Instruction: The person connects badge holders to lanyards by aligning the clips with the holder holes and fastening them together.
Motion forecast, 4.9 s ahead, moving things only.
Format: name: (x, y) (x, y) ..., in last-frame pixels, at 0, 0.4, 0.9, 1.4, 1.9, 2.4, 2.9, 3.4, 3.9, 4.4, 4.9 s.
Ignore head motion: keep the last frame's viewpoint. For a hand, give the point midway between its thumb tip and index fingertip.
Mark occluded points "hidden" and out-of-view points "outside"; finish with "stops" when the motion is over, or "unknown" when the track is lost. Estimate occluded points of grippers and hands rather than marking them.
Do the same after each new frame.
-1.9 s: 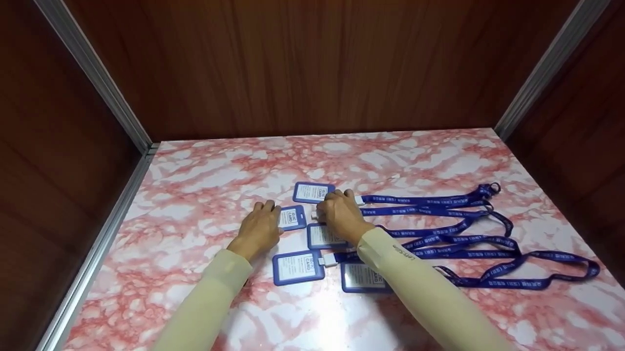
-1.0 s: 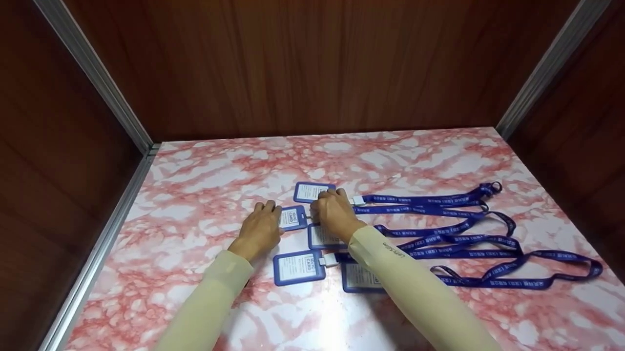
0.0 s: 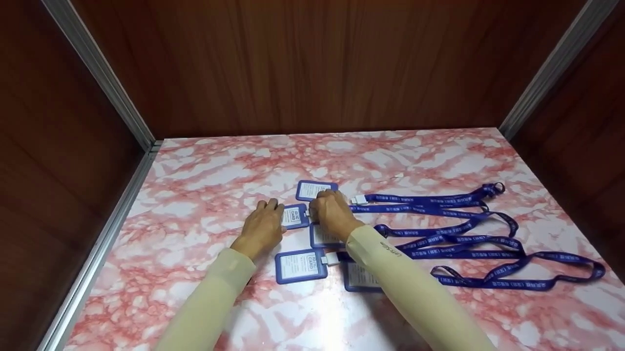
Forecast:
left hand: (290, 214) (290, 214) (290, 213) (290, 213) (291, 211) (296, 213) (304, 222) (314, 232) (320, 238) (325, 242) unknown
right hand: (321, 211) (316, 213) (321, 207) (325, 205) (332, 204) (340, 205) (347, 207) (355, 208) (361, 206) (364, 201) (366, 194)

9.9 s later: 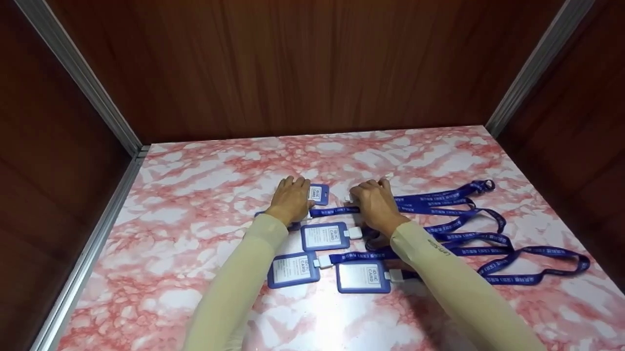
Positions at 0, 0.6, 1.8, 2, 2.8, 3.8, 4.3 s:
right hand: (362, 196) (361, 196) (355, 199) (353, 201) (350, 206) stops

